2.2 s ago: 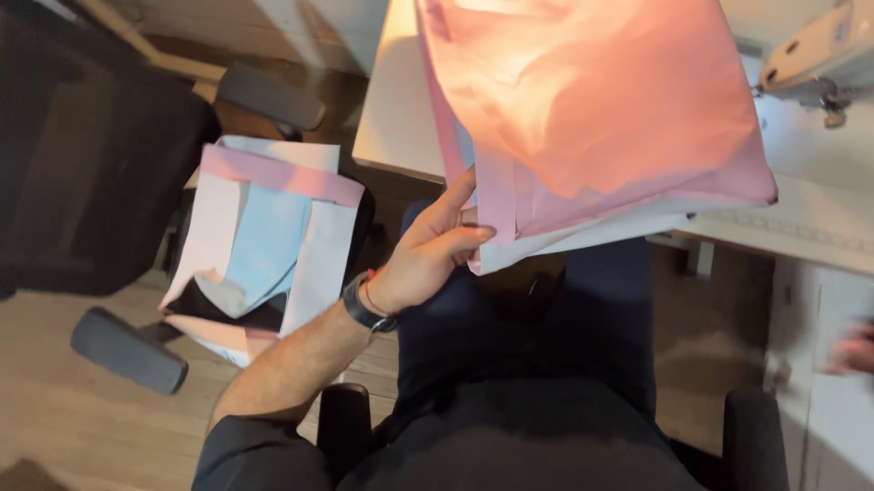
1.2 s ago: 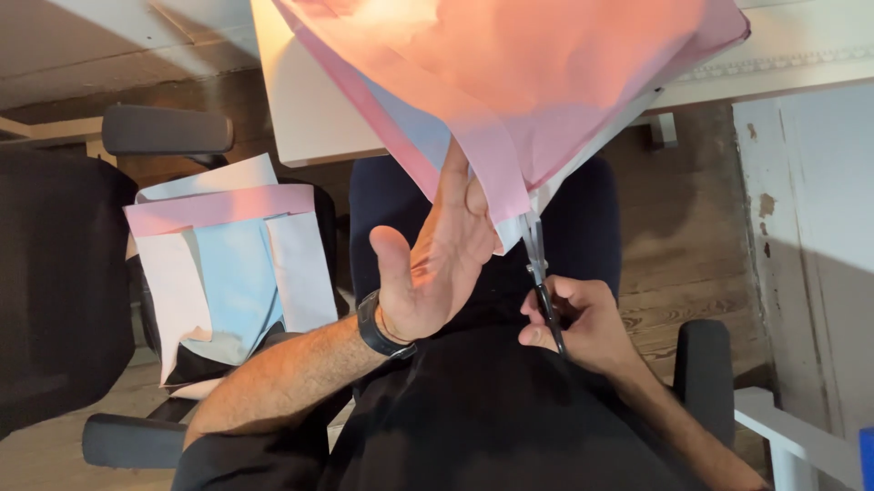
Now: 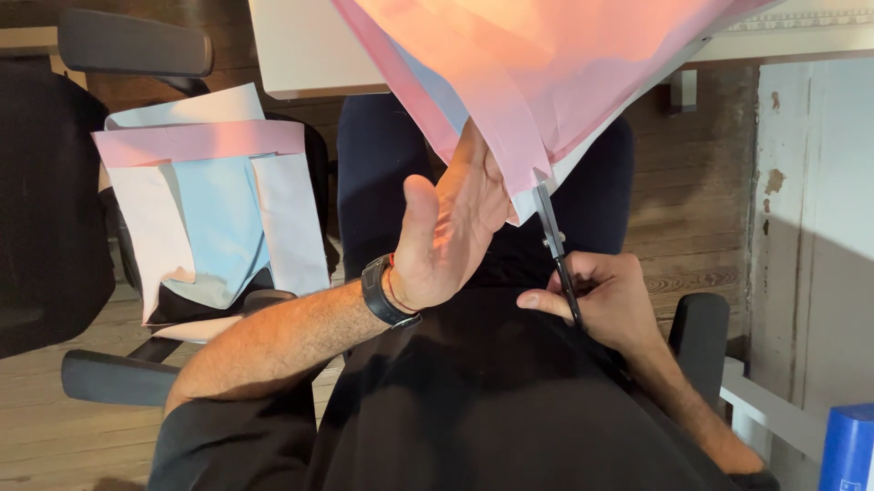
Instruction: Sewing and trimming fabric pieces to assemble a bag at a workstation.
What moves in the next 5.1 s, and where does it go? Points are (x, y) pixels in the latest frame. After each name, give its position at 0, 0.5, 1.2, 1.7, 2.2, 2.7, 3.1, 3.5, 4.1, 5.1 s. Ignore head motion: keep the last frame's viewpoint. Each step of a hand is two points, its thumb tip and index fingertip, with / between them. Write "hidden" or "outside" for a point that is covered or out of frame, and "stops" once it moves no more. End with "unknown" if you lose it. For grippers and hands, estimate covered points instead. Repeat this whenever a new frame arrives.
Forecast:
pink and white fabric bag: (533, 61) (534, 71) (531, 80) (535, 81) (537, 83) (543, 81) (552, 73) (562, 71) (556, 70) (531, 67)
black-handled scissors: (556, 245) (555, 253) (561, 259) (573, 256) (574, 256) (588, 257) (595, 260) (604, 262) (613, 251) (584, 250)
left hand: (420, 187)/(495, 104) (511, 222)/(514, 133) (512, 222)/(525, 166) (523, 225)/(545, 185) (527, 226)/(548, 184) (537, 227)/(562, 197) (542, 232)/(567, 211) (553, 234)/(575, 214) (560, 234)/(570, 229) (525, 205)/(541, 169)
right hand: (528, 299)/(560, 299) (535, 312)/(562, 306) (546, 324)/(564, 312) (549, 312)/(580, 303) (553, 314)/(583, 311) (573, 323)/(600, 321) (588, 328)/(618, 329) (590, 330)/(633, 339) (598, 320)/(661, 337) (572, 318)/(609, 320)

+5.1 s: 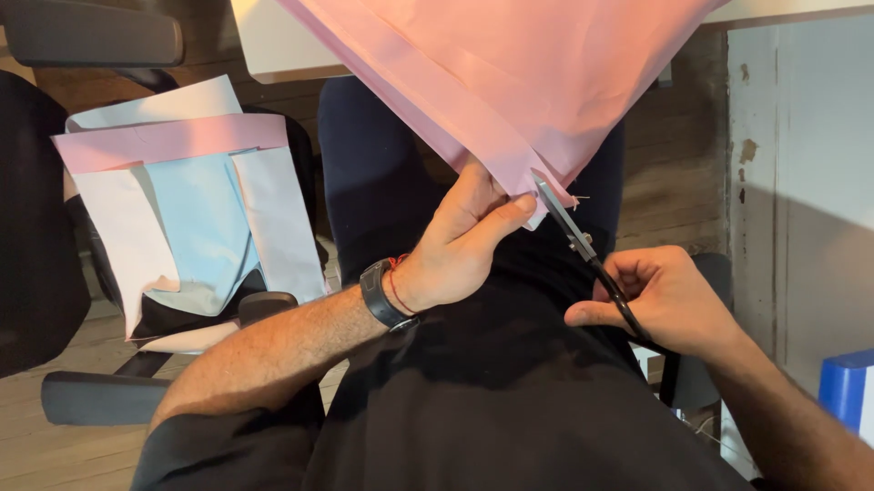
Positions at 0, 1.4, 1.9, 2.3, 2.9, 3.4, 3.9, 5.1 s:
pink and white fabric bag: (526, 65) (530, 77) (529, 69) (527, 69) (519, 72) (522, 78) (525, 78) (536, 82)
left hand: (527, 204)/(541, 166) (544, 213)/(567, 198) (489, 187)/(502, 142) (499, 215)/(506, 151) (496, 220)/(503, 170) (503, 224)/(513, 184) (511, 227)/(524, 186) (524, 243)/(548, 219)
right hand: (576, 313)/(612, 313) (592, 314)/(623, 315) (584, 315)/(614, 312) (568, 325)/(605, 319) (573, 321)/(611, 316) (580, 321)/(614, 314) (582, 318)/(612, 313) (585, 309)/(635, 303)

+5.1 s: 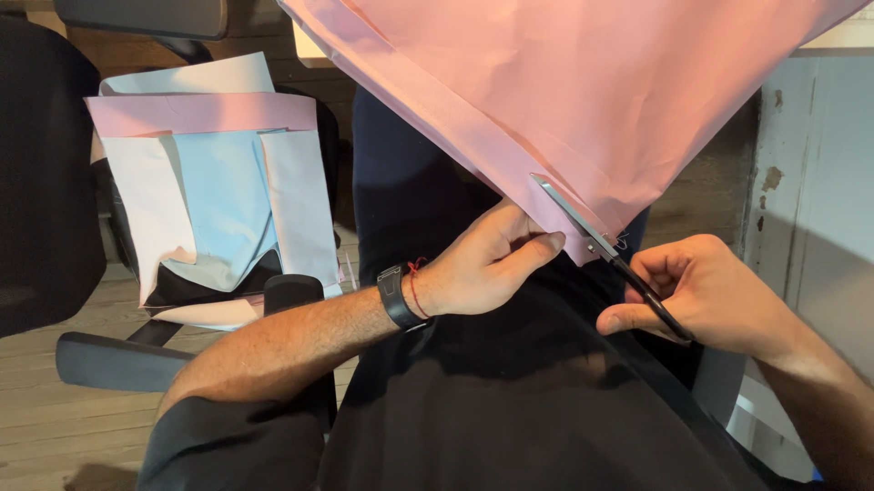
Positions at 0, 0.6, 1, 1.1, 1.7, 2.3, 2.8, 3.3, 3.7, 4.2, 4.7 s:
pink and white fabric bag: (574, 85) (581, 89) (589, 93) (593, 92) (587, 97) (588, 96) (584, 88) (576, 86) (574, 83) stops
black-handled scissors: (605, 248) (605, 246) (593, 252) (589, 252) (591, 253) (585, 251) (582, 253) (559, 243) (559, 242) (559, 241) (565, 236)
left hand: (549, 246)/(575, 224) (559, 254)/(576, 234) (516, 196)/(536, 197) (519, 205)/(534, 211) (526, 224)/(526, 244) (536, 235)/(514, 271) (514, 226)/(519, 225) (469, 213)/(503, 211) (476, 215)/(506, 220) (489, 225)/(499, 251) (496, 229)/(506, 249)
right hand: (605, 318)/(657, 315) (606, 311)/(658, 312) (592, 319)/(631, 309) (590, 321)/(625, 309) (595, 320)/(647, 309) (600, 320)/(644, 304) (600, 320)/(652, 301) (574, 310)/(611, 293) (568, 311)/(603, 299) (568, 309)/(605, 298) (575, 302)/(629, 284)

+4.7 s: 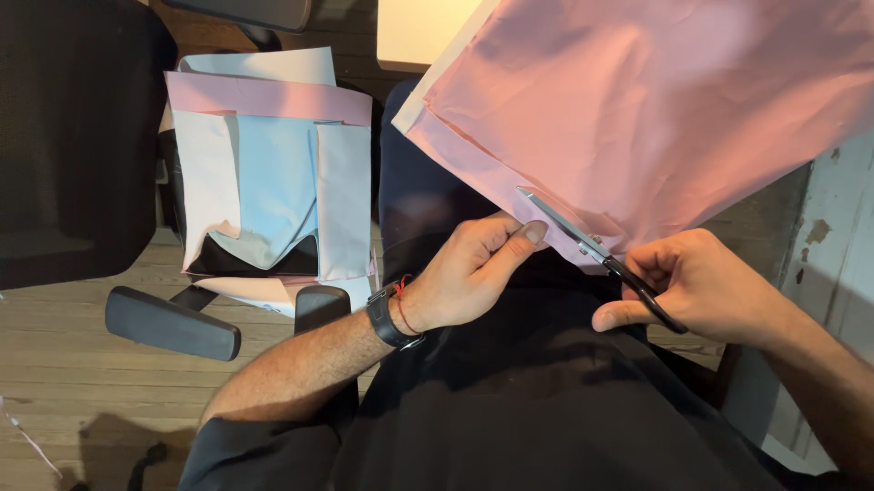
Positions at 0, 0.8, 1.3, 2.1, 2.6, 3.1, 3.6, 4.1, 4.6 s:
pink and white fabric bag: (642, 102) (647, 104) (647, 105) (642, 109) (643, 110) (647, 113) (654, 117) (656, 119) (659, 122)
left hand: (535, 232)/(540, 255) (509, 208)/(513, 234) (516, 215)/(536, 237) (540, 236)/(524, 276) (506, 227)/(524, 210) (515, 236)/(529, 214) (532, 242)/(536, 222) (535, 246)/(535, 220) (537, 248)/(534, 228)
right hand: (599, 318)/(655, 309) (601, 318)/(643, 309) (596, 321)/(638, 310) (603, 321)/(664, 312) (610, 321)/(657, 310) (599, 321)/(650, 309) (600, 323)/(644, 309) (616, 337)/(628, 314) (612, 341)/(640, 323)

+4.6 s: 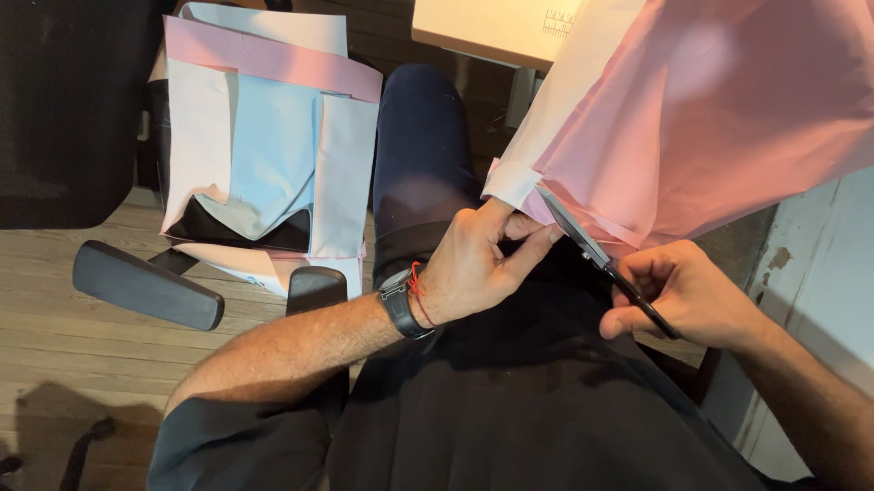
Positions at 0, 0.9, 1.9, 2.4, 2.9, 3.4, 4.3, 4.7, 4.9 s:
pink and white fabric bag: (690, 112) (688, 115) (691, 118) outside outside outside outside outside outside
black-handled scissors: (599, 258) (593, 255) (608, 258) (656, 223) outside (605, 146) (664, 155) (679, 178) (687, 156)
left hand: (550, 235)/(546, 214) (551, 244)/(545, 228) (524, 215)/(542, 201) (637, 198)/(575, 192) unknown
right hand: (611, 331)/(639, 315) (592, 325)/(642, 304) (615, 326)/(653, 309) (627, 313)/(668, 283) outside (576, 214)/(591, 198) (655, 217)/(668, 192) (676, 234)/(681, 209) (687, 217)/(695, 191)

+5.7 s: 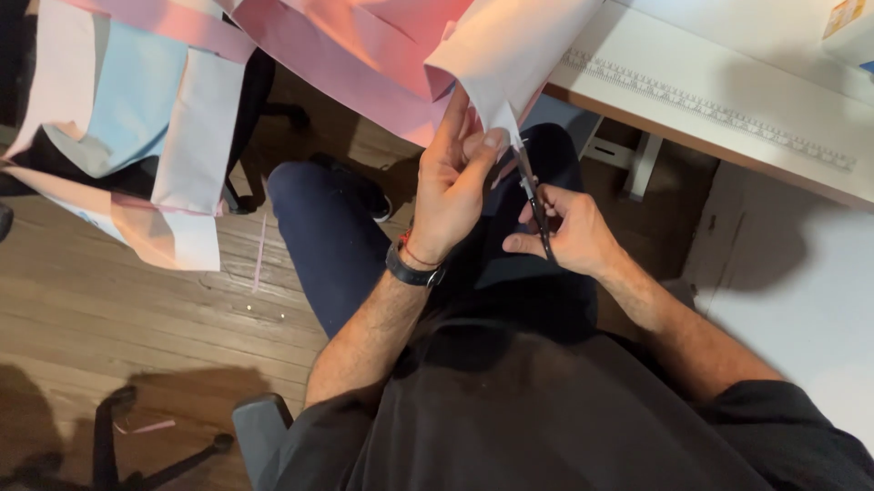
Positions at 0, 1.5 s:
pink and white fabric bag: (417, 48) (427, 89)
left hand: (493, 142)/(461, 79) (490, 150)/(490, 108)
right hand: (508, 244)/(532, 225) (517, 259)/(546, 254)

